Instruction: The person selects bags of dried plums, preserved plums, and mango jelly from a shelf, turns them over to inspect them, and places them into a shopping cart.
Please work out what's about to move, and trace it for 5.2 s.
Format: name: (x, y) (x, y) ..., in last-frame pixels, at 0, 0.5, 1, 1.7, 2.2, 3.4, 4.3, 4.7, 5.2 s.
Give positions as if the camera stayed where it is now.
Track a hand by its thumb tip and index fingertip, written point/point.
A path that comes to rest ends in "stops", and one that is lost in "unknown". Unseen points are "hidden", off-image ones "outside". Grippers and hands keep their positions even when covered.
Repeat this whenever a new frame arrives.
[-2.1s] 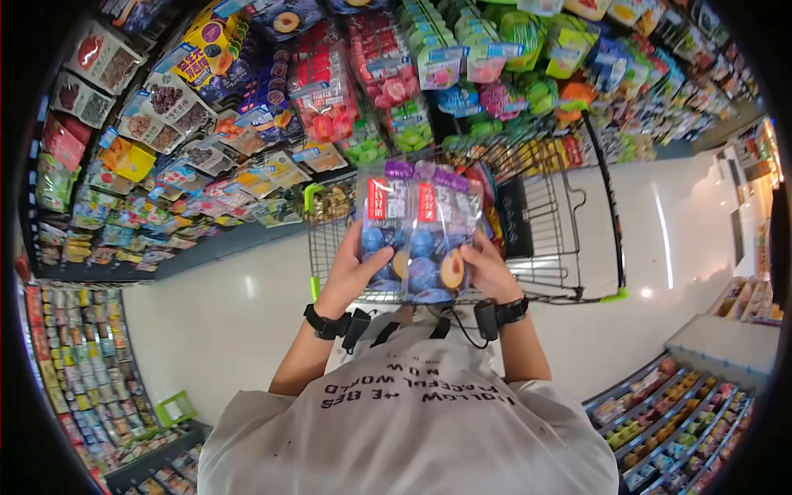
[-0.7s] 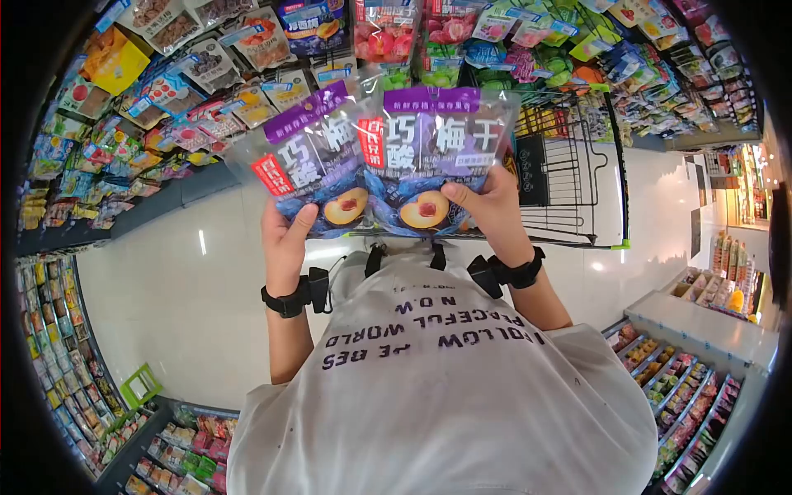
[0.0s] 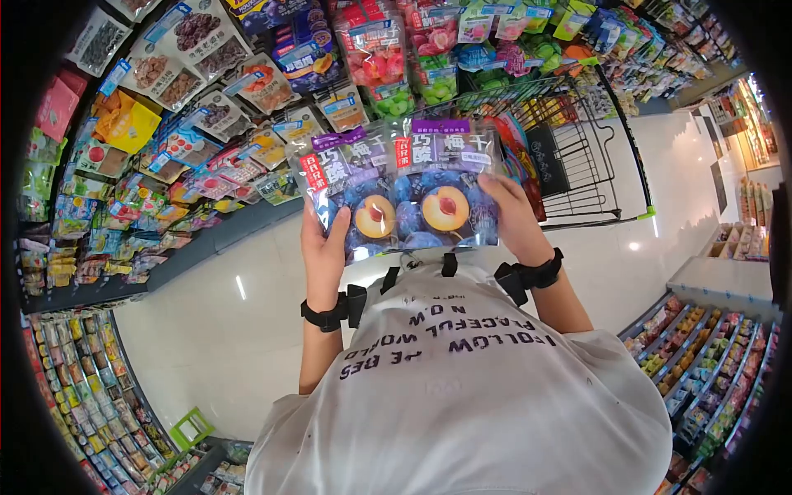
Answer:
purple dried plum bag: (353, 192) (322, 213) (252, 219) (376, 197) (371, 189) (386, 198) (436, 161) (448, 142) (443, 126)
purple dried plum bag: (445, 186) (412, 188) (431, 153) (445, 180) (447, 180) (430, 192) (511, 153) (522, 145) (530, 139)
left hand: (346, 208)/(333, 185) (326, 238)/(319, 223) (242, 264)/(241, 244) (336, 205)/(356, 197) (325, 201)/(342, 193) (348, 197)/(393, 197) (422, 196)/(434, 171) (472, 189)/(450, 156) (457, 181)/(438, 147)
right hand: (484, 178)/(472, 175) (441, 197)/(433, 172) (458, 161)/(452, 143) (452, 179)/(440, 170) (447, 186)/(423, 188) (443, 184)/(431, 176) (535, 146)/(519, 137) (546, 139)/(522, 127) (552, 141)/(533, 126)

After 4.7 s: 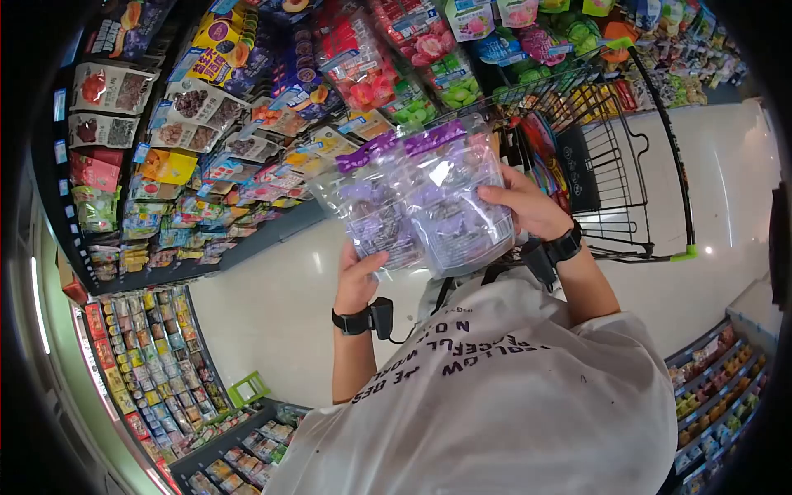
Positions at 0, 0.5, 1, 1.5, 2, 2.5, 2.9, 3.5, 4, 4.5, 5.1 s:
purple dried plum bag: (365, 208) (348, 200) (374, 206) (388, 220) (379, 215) (355, 208) (342, 207) (381, 192) (408, 291) (402, 272) (428, 247)
purple dried plum bag: (455, 198) (464, 191) (463, 182) (459, 204) (465, 189) (458, 182) (477, 177) (438, 219) (426, 281) (432, 261) (439, 243)
left hand: (383, 257)/(375, 218) (356, 256)/(346, 220) (344, 247)/(352, 219) (360, 243)/(377, 230) (381, 248)/(373, 222) (353, 242)/(352, 226) (349, 237)/(346, 225) (392, 240)/(390, 221) (379, 266)/(402, 236) (393, 256)/(404, 225) (395, 243)/(387, 212)
right hand: (482, 192)/(469, 169) (494, 191)/(480, 168) (483, 180)/(474, 167) (475, 191)/(468, 182) (485, 198)/(471, 176) (498, 178)/(483, 157) (523, 160)/(502, 151) (476, 204)/(459, 191) (463, 262)/(431, 237) (460, 238)/(435, 198) (463, 211)/(452, 198)

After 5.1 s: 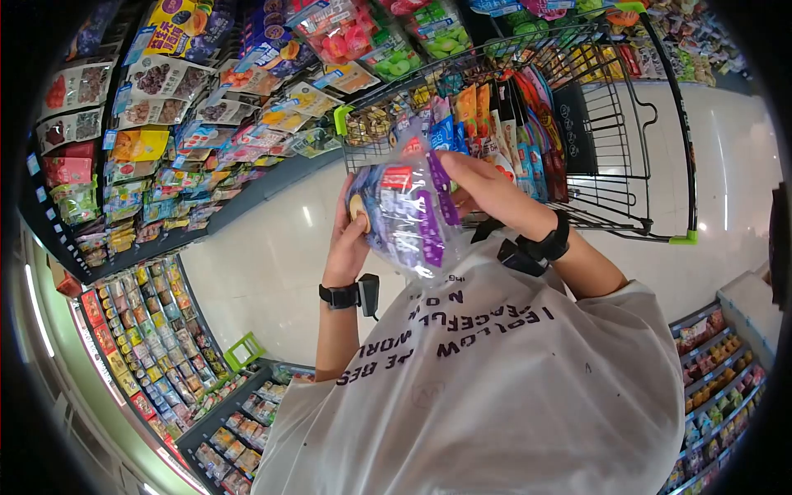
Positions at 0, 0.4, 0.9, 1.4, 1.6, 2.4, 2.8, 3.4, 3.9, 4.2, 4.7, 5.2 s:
purple dried plum bag: (403, 213) (407, 190) (403, 173) (402, 167) (399, 159) (398, 166) stops
purple dried plum bag: (416, 208) (416, 187) (408, 170) (408, 163) stops
yellow prune bag: (177, 25) (177, 25) (177, 25) (177, 25) (177, 25) (177, 25) (177, 25) (177, 25) (181, 18) outside (186, 25) (185, 37)
yellow prune bag: hidden hidden hidden hidden hidden (183, 18) (183, 18) (183, 18) (191, 1) outside (197, 7) (198, 18)
left hand: (362, 214)/(355, 176) (383, 182)/(374, 169) (412, 167)/(400, 164) (397, 160)/(399, 160) (391, 157)/(390, 154) (357, 163)/(359, 158) (376, 226)/(367, 227) (359, 227)/(355, 224) (142, 90)/(130, 82) (158, 57)/(155, 53) (146, 76)/(149, 66) (138, 93)/(143, 82)
right hand: (436, 180)/(427, 162) (424, 178)/(429, 166) (412, 169)/(417, 162) (419, 163)/(418, 161) (415, 157)/(412, 153) (501, 208)/(506, 199) (500, 219)/(509, 223) (494, 226)/(502, 226) (177, 13)/outside (182, 15)/outside (159, 38)/(167, 29) (151, 56)/(163, 36)

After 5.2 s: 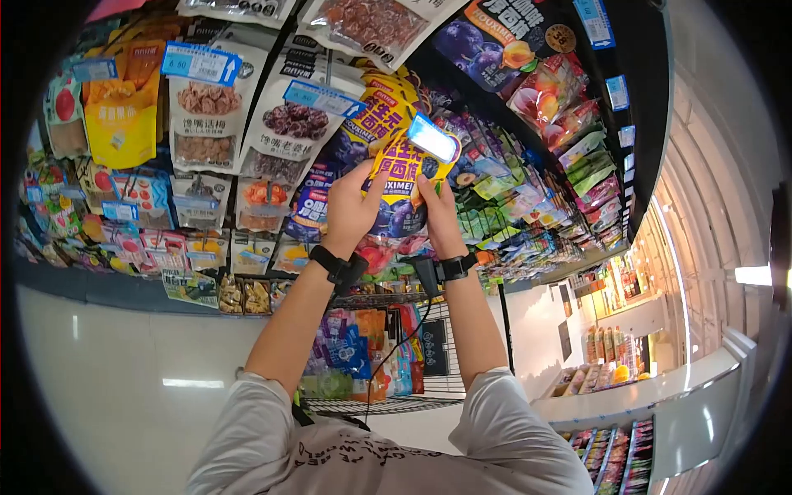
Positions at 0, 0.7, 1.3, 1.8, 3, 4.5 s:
yellow prune bag: (402, 179) (395, 329) (400, 357) (391, 376) (332, 380) (324, 414)
yellow prune bag: (406, 174) (387, 323) (385, 352) (378, 373) (388, 320) (395, 344)
left hand: (387, 174)/(381, 165) (410, 354)/(397, 331) (428, 381)/(410, 366) (423, 406)/(412, 384) (377, 404)/(364, 398) (372, 426)/(356, 414)
right hand: (421, 177)/(420, 168) (435, 340)/(431, 317) (454, 343)/(455, 312) (441, 355)/(433, 329) (431, 336)/(412, 338) (438, 356)/(429, 347)

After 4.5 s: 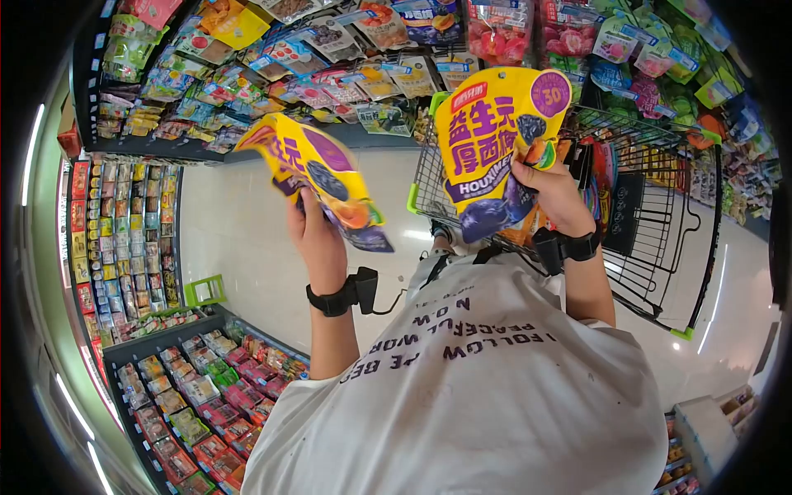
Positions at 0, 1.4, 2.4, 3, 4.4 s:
yellow prune bag: (317, 181) (443, 159) (397, 145) (388, 151) (394, 166)
yellow prune bag: (497, 148) (454, 157) (476, 137) (496, 138) (481, 142)
left hand: (302, 190)/(305, 174) (430, 160)/(426, 144) (422, 186)/(418, 155) (392, 196)/(391, 169) (366, 174)/(383, 164)
right hand: (513, 162)/(505, 144) (462, 158)/(453, 156) (476, 168)/(469, 146) (513, 175)/(503, 146) (510, 150)/(493, 139)

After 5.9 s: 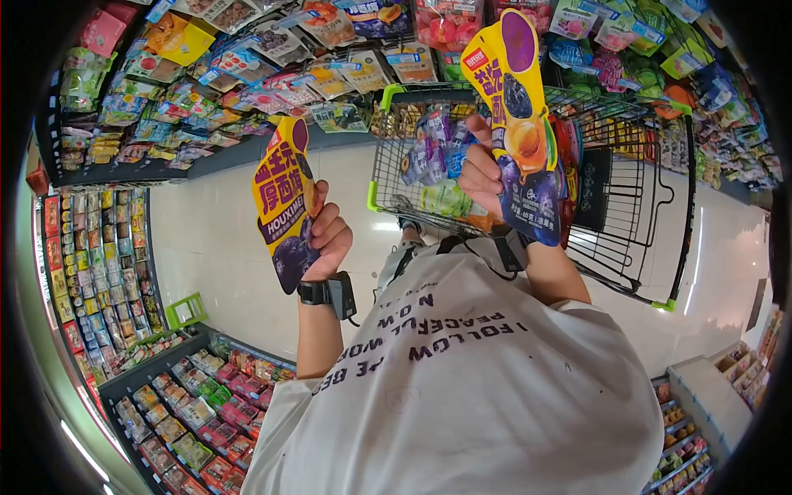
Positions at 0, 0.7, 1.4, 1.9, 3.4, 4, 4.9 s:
yellow prune bag: (285, 202) (321, 169) (340, 146) (318, 208) (436, 171) (422, 180) (423, 171)
yellow prune bag: (519, 127) (447, 114) (387, 159) (356, 209) (443, 169) (428, 179) (430, 167)
left hand: (300, 198)/(324, 185) (310, 191)/(307, 180) (306, 196)/(338, 175) (344, 183)/(402, 184) (417, 183)/(406, 156) (427, 170)/(424, 176) (407, 112)/(412, 114)
right hand: (519, 131)/(464, 124) (480, 136)/(461, 120) (429, 157)/(417, 141) (404, 193)/(391, 143) (457, 172)/(455, 170) (429, 184)/(430, 185) (522, 243)/(521, 243)

